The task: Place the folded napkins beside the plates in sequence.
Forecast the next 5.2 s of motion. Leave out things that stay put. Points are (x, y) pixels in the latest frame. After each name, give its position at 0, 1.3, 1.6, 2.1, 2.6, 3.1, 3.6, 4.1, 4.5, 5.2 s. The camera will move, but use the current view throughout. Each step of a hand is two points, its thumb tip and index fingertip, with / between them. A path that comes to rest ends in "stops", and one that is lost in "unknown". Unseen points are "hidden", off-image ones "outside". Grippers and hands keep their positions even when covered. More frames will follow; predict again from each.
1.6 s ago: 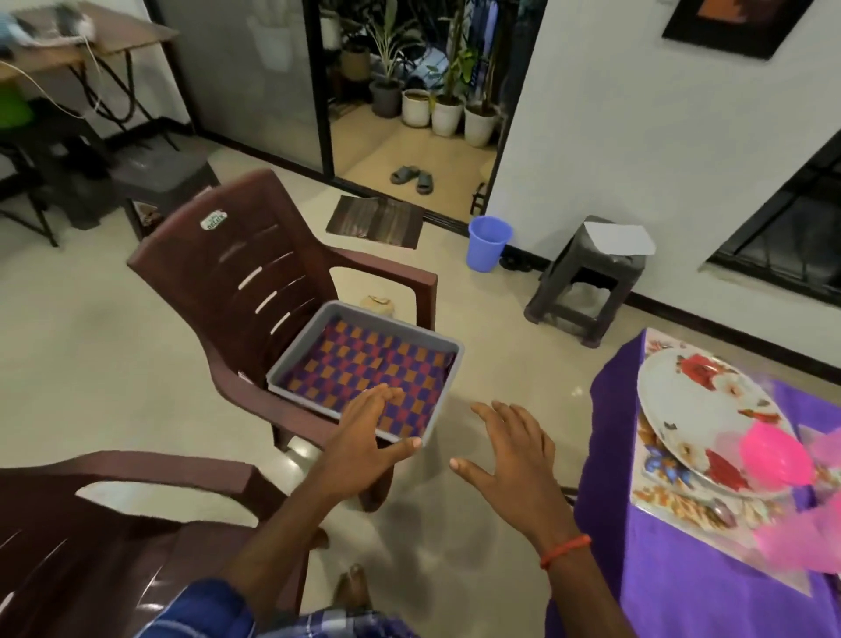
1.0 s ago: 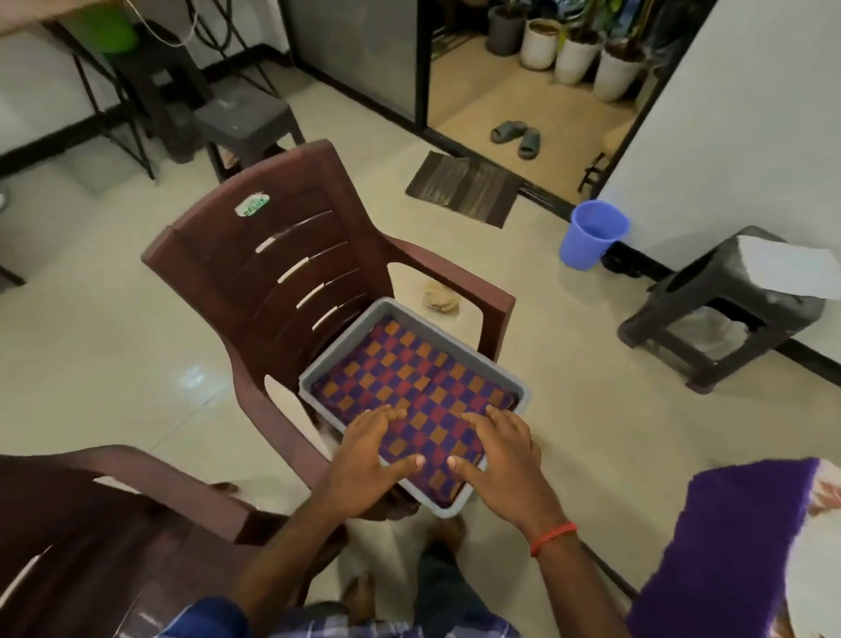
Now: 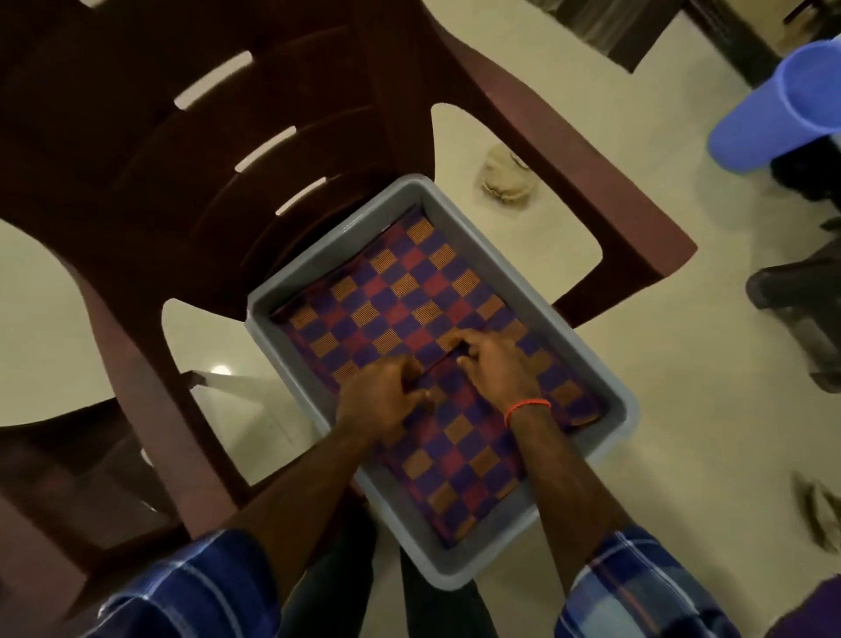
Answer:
purple and orange checkered napkin: (434, 368) (451, 506) outside hidden hidden hidden hidden hidden hidden outside
left hand: (434, 394)/(418, 370) (464, 409)/(401, 396) unknown
right hand: (460, 359)/(451, 335) (682, 376)/(715, 352) outside/(715, 498) unknown

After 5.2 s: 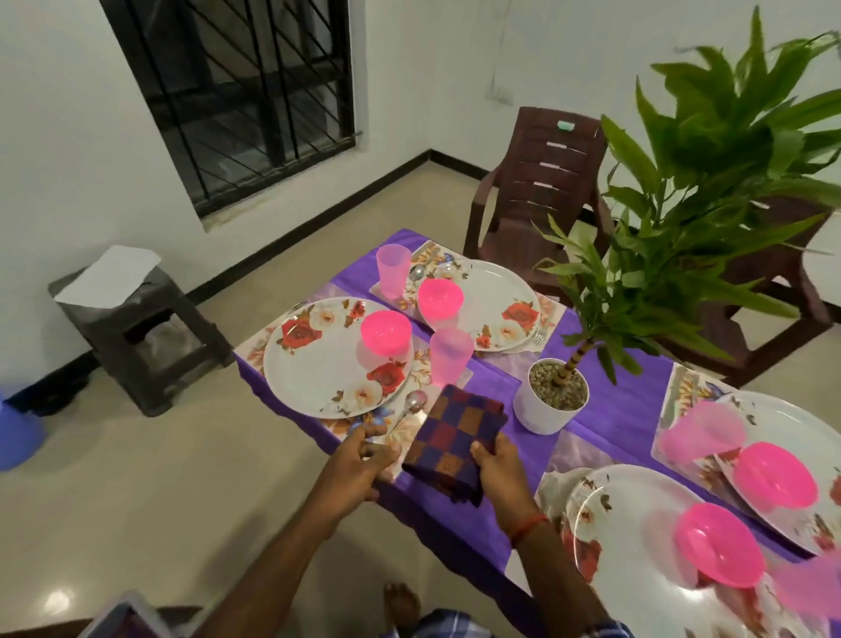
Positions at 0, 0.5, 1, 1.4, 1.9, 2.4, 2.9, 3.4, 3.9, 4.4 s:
purple and orange checkered napkin: (455, 441) (475, 408) (480, 397) (478, 395) stops
left hand: (395, 445)/(391, 431) (399, 403)/(397, 403) (400, 393)/(399, 398) (375, 410)/(371, 416) (297, 450)/(274, 428) outside outside outside outside outside
right hand: (475, 446)/(471, 430) (486, 415)/(493, 403) (453, 431)/(456, 398) (458, 418)/(470, 405) (325, 451)/(321, 424) outside/(103, 619) outside outside outside outside

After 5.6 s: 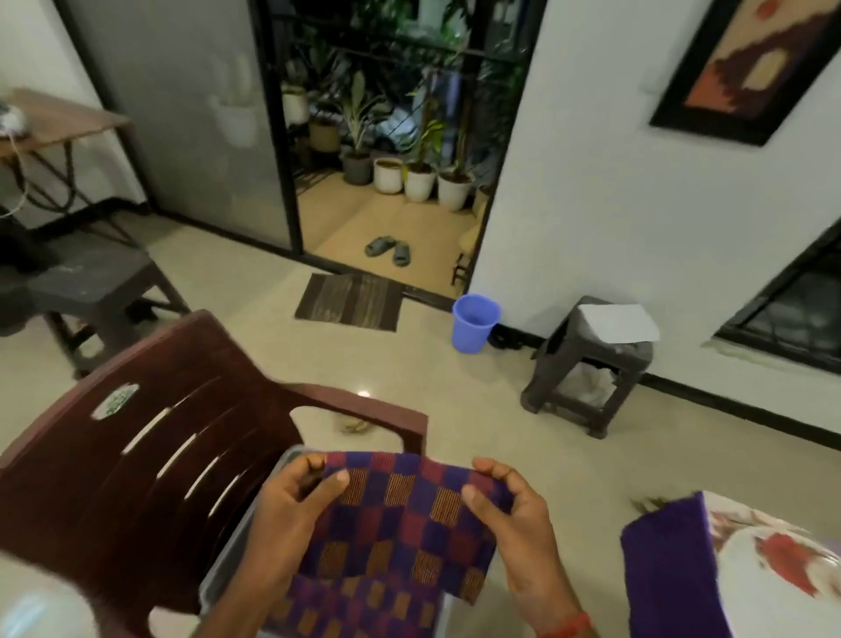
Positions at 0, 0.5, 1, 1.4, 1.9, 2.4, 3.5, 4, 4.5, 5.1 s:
purple and orange checkered napkin: (401, 520) (570, 514) (660, 551) (692, 542) (706, 478) (711, 393) (810, 385) (836, 379) outside outside
left hand: (344, 477)/(349, 466) (479, 467)/(494, 448) (619, 491)/(604, 487) (659, 479)/(655, 484) (689, 416)/(713, 447) (705, 380)/(698, 387) (797, 354)/(795, 364) outside outside outside
right hand: (463, 492)/(474, 468) (660, 540)/(676, 535) (761, 516)/(754, 513) (799, 533)/(792, 520) (710, 476)/(718, 441) (753, 384)/(761, 370) outside outside outside outside

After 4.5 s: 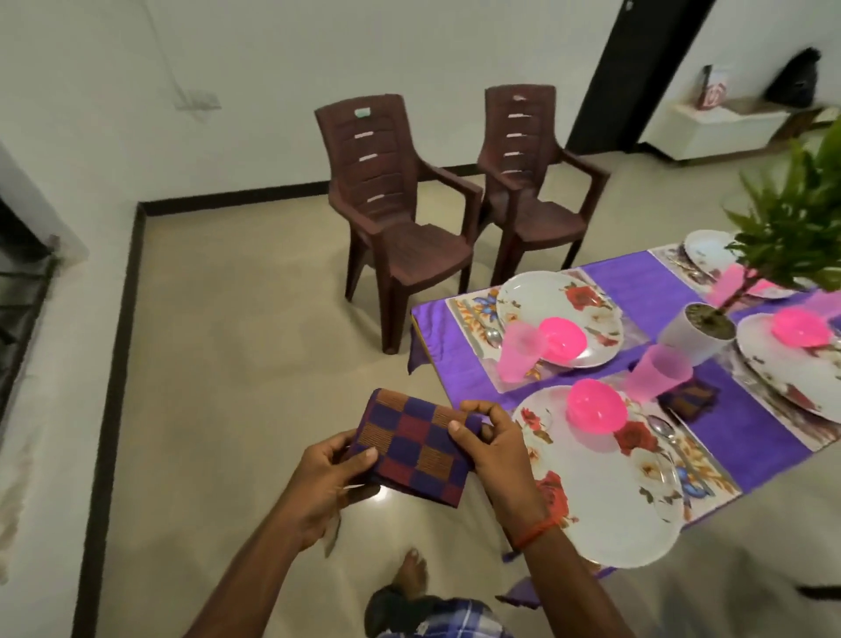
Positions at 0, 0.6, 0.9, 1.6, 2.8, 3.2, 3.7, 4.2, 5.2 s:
purple and orange checkered napkin: (414, 446) (446, 384) (456, 383) (463, 388) (466, 377) (466, 377) (466, 377) hidden hidden
left hand: (381, 453)/(377, 437) (417, 370)/(421, 353) (432, 354)/(438, 345) (447, 351)/(441, 352) (517, 448)/(533, 452) (575, 565)/(629, 569) outside outside outside
right hand: (451, 425)/(461, 409) (477, 392)/(483, 369) (472, 394)/(481, 375) (480, 390)/(488, 385) (527, 486)/(545, 484) (577, 622)/(607, 630) outside outside outside

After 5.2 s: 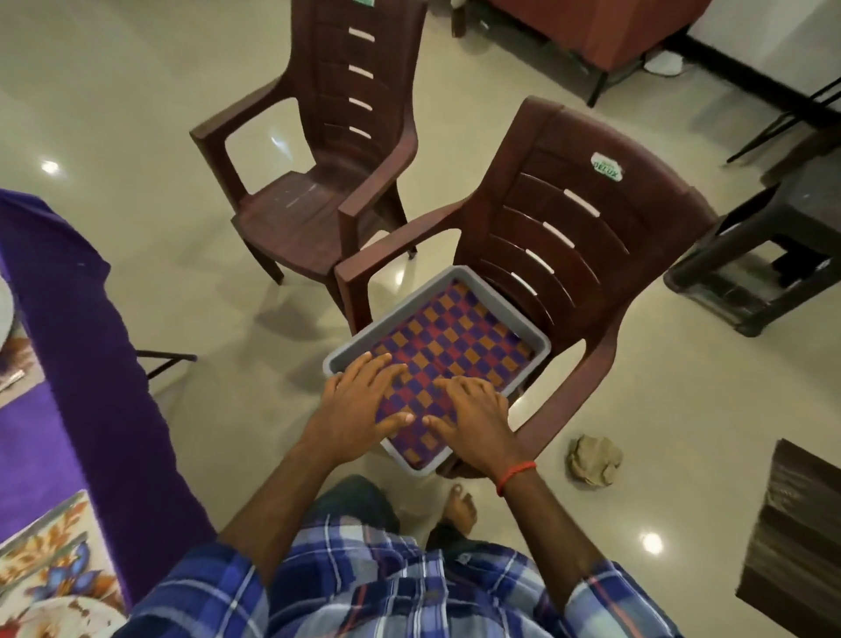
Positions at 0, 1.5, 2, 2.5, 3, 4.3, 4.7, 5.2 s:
purple and orange checkered napkin: (438, 366) (439, 369) (442, 356) (481, 338) (559, 357) outside outside outside
left hand: (415, 413)/(399, 362) (431, 355)/(432, 354) (430, 342)/(427, 344) (472, 322)/(484, 314) (567, 332)/(564, 331) outside outside unknown
right hand: (425, 414)/(437, 379) (460, 386)/(458, 382) (461, 370)/(458, 365) (508, 327)/(503, 334) (633, 368)/(640, 366) outside outside unknown

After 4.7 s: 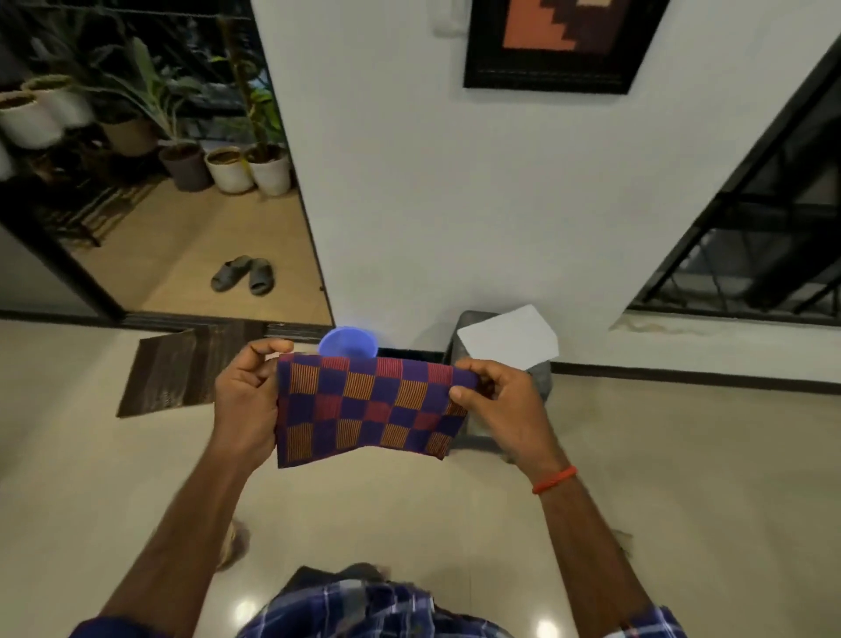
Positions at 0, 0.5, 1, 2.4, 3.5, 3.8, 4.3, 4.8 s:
purple and orange checkered napkin: (371, 406) (464, 351) (563, 380) outside outside outside outside hidden
left hand: (302, 358)/(292, 350) (401, 286)/(429, 313) (539, 319)/(542, 341) outside outside outside unknown
right hand: (453, 388)/(451, 369) (545, 330)/(547, 338) (651, 394)/(636, 391) outside outside outside unknown

